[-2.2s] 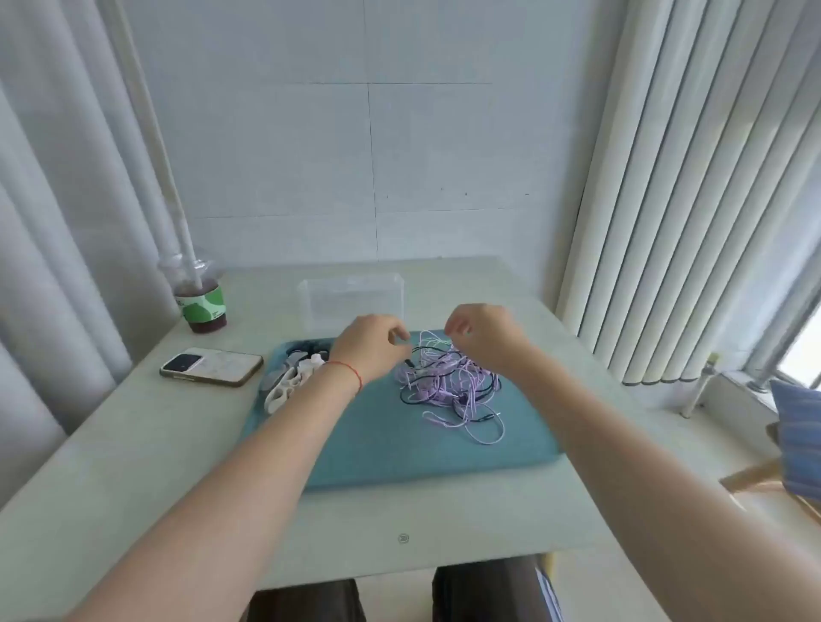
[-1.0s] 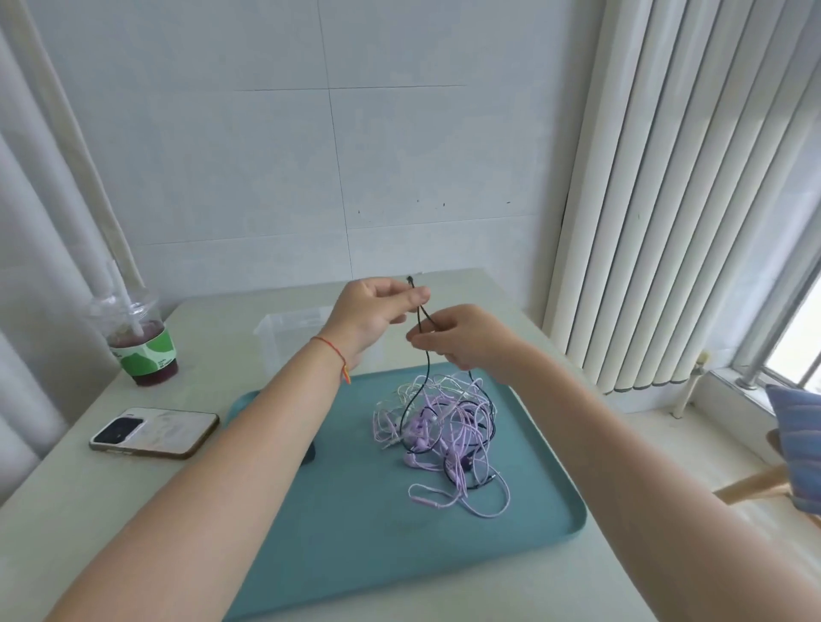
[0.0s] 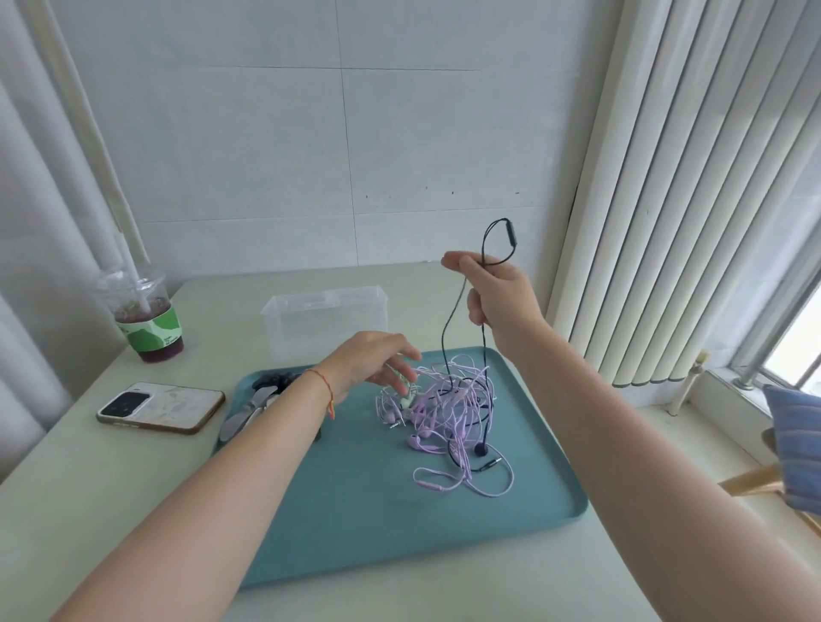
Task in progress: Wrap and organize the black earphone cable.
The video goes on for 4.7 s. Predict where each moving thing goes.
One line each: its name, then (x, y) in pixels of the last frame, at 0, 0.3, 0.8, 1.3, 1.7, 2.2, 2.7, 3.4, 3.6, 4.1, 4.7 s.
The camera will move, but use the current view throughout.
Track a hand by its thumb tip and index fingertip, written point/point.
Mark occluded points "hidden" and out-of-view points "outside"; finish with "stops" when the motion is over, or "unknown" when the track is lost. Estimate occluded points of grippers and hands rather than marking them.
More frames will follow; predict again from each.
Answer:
black earphone cable: (475, 321) (467, 321) (453, 342) (449, 322) (453, 302) (445, 323) (452, 349) (461, 372) (425, 363) (445, 355) (432, 350)
left hand: (412, 347)/(418, 360) (453, 345)/(445, 354) (427, 310)/(422, 315) (432, 350)/(436, 345) (426, 362)/(424, 365) (404, 316)/(402, 322) (398, 326)/(386, 334) (408, 342)/(398, 349) (411, 343)/(399, 353) (406, 364)/(408, 366) (420, 357)/(413, 361)
right hand: (465, 263)/(450, 261) (467, 259)/(450, 262) (434, 325)/(435, 332) (442, 303)/(442, 309) (452, 284)/(452, 288) (459, 308)/(456, 312) (455, 340)/(456, 344) (437, 332)/(439, 315) (419, 336)/(397, 340) (441, 299)/(438, 304) (438, 330)/(420, 294)

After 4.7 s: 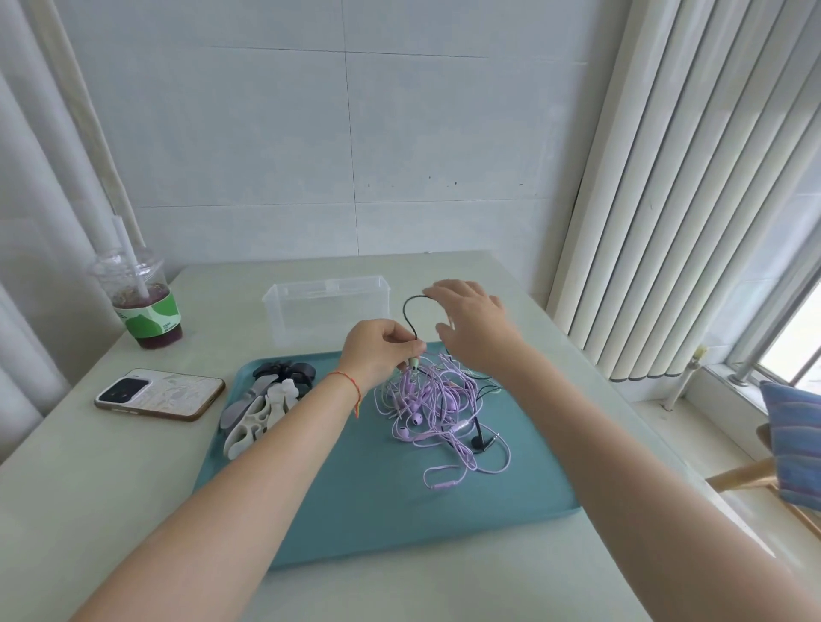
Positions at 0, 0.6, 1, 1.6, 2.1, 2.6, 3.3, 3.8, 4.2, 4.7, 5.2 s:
black earphone cable: (436, 340) (443, 364) (428, 324) (460, 339) (456, 330) (432, 320) (438, 343) (456, 332) (429, 349) (419, 333) (443, 321)
left hand: (423, 347)/(417, 350) (428, 350)/(424, 354) (437, 372)/(430, 372) (411, 294)/(406, 303) (384, 302)/(364, 322) (260, 285)/(274, 273) (427, 338)/(426, 329) (445, 315)/(430, 316) (393, 306)/(397, 331) (346, 305)/(362, 324) (448, 329)/(445, 329)
right hand: (442, 320)/(424, 284) (436, 329)/(421, 332) (452, 262)/(440, 261) (487, 328)/(476, 328) (447, 285)/(439, 285) (449, 316)/(437, 319) (414, 284)/(413, 300) (441, 275)/(443, 288) (447, 344)/(448, 354) (474, 341)/(464, 345) (451, 279)/(453, 282)

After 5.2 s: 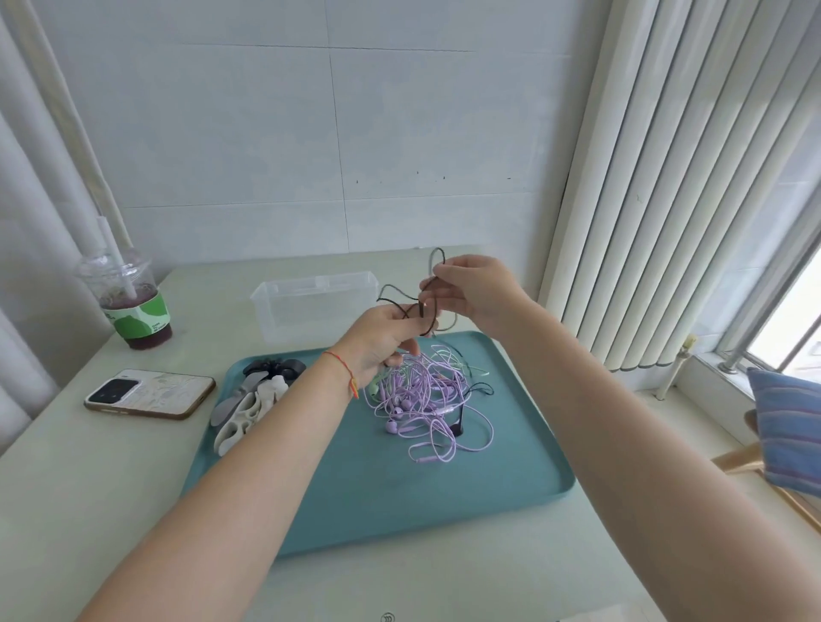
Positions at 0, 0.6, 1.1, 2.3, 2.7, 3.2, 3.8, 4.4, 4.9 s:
black earphone cable: (430, 314) (419, 334) (410, 329) (423, 324) (431, 325) (433, 338) (434, 339) (433, 344) (428, 343)
left hand: (435, 322)/(432, 321) (376, 310)/(385, 313) (354, 328)/(365, 333) (456, 374)/(455, 360) (451, 340)/(446, 356) (439, 327)/(441, 337) (447, 334)/(444, 350) (463, 336)/(470, 345) (411, 328)/(420, 338)
right hand: (436, 272)/(438, 275) (430, 336)/(442, 334) (470, 323)/(473, 340) (467, 294)/(458, 299) (468, 298)/(459, 303) (451, 361)/(459, 342) (470, 344)/(468, 351) (489, 356)/(479, 358) (507, 381)/(509, 391)

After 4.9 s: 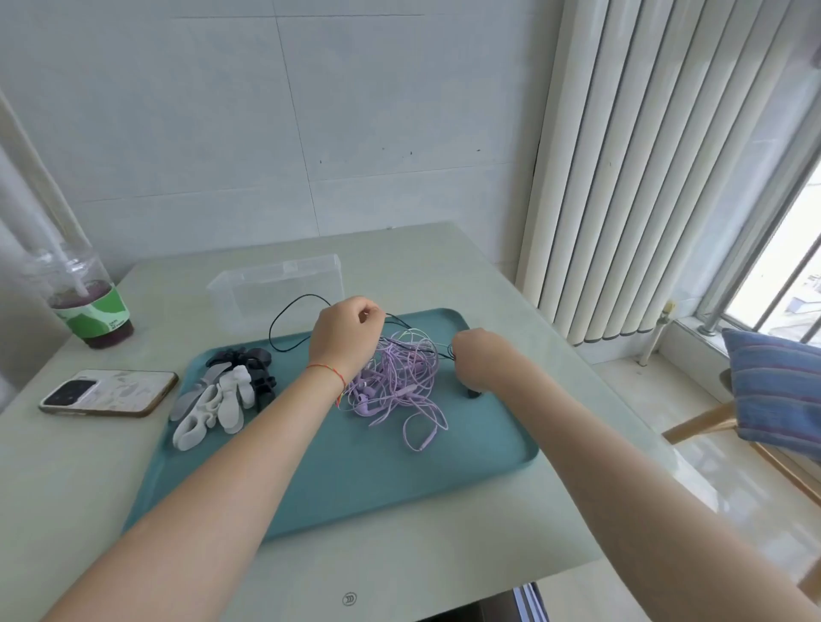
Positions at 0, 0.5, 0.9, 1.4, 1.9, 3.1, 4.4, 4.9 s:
black earphone cable: (391, 323) (380, 327) (322, 330) (307, 320) (378, 274) (363, 265) (385, 309) (387, 312)
left hand: (372, 310)/(383, 319) (332, 301)/(339, 316) (272, 326)/(281, 335) (303, 255)/(299, 274) (278, 273)/(293, 282) (331, 276)/(330, 288) (303, 264)/(323, 253) (273, 266)/(287, 252)
right hand: (474, 357)/(475, 366) (460, 324)/(466, 325) (330, 310)/(336, 314) (309, 264)/(307, 260) (432, 245)/(423, 256) (405, 260)/(385, 254) (296, 279)/(319, 282) (301, 292)/(314, 285)

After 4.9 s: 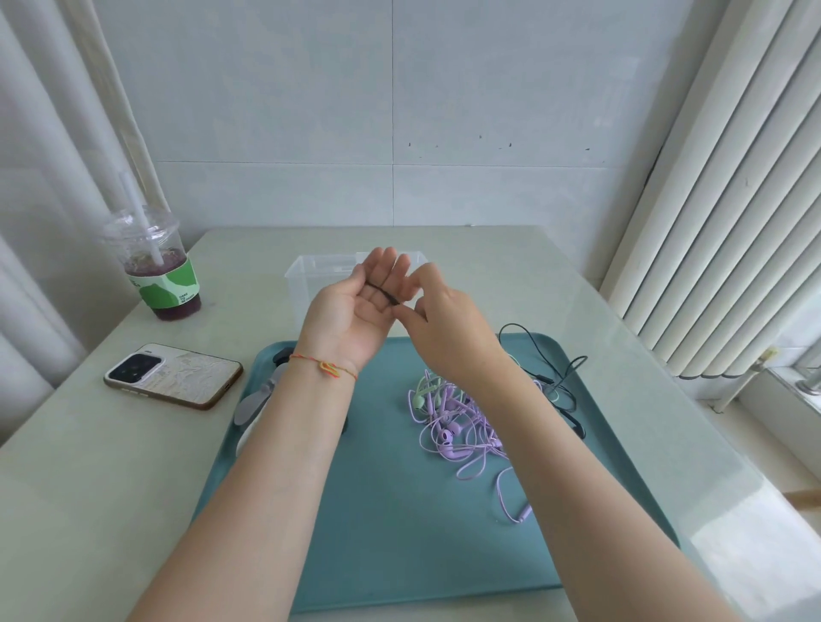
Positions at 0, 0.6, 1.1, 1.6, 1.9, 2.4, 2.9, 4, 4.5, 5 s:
black earphone cable: (494, 340) (399, 303) (395, 316) (419, 300) (425, 309) (393, 307) (430, 318) (407, 318) (433, 305) (404, 301)
left hand: (367, 265)/(388, 253) (361, 258)/(389, 248) (378, 264)/(406, 269) (423, 298)/(424, 326) (433, 286)/(434, 323) (371, 248)/(392, 250) (422, 281)/(424, 320) (401, 273)/(437, 284) (447, 289)/(483, 304) (394, 251)/(427, 243)
right hand: (397, 302)/(411, 294) (405, 306)/(400, 318) (393, 315)/(410, 335) (429, 303)/(437, 309) (437, 287)/(431, 293) (398, 331)/(399, 355) (430, 294)/(433, 301) (436, 291)/(433, 311) (453, 264)/(450, 271) (424, 302)/(431, 329)

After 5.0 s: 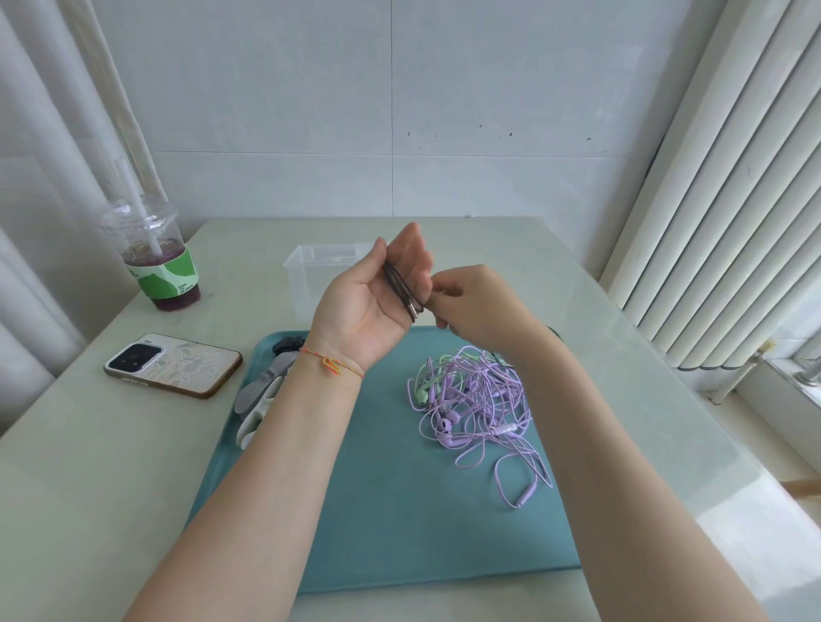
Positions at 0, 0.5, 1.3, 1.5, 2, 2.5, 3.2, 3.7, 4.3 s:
black earphone cable: (403, 290) (398, 301) (427, 310) (431, 307) (404, 292) (442, 316) (425, 306) (405, 296) (411, 296)
left hand: (392, 239)/(426, 231) (393, 253)/(426, 253) (437, 270)/(434, 302) (425, 258)/(428, 275) (393, 255)/(419, 251) (440, 309)/(448, 338) (405, 259)/(405, 278) (377, 250)/(362, 296) (388, 253)/(387, 293)
right hand: (423, 291)/(430, 317) (415, 315)/(422, 327) (437, 275)/(442, 267) (439, 274)/(433, 274) (427, 326)/(416, 341) (451, 325)/(449, 327) (432, 294)/(418, 302) (417, 300)/(404, 320) (448, 323)/(454, 318)

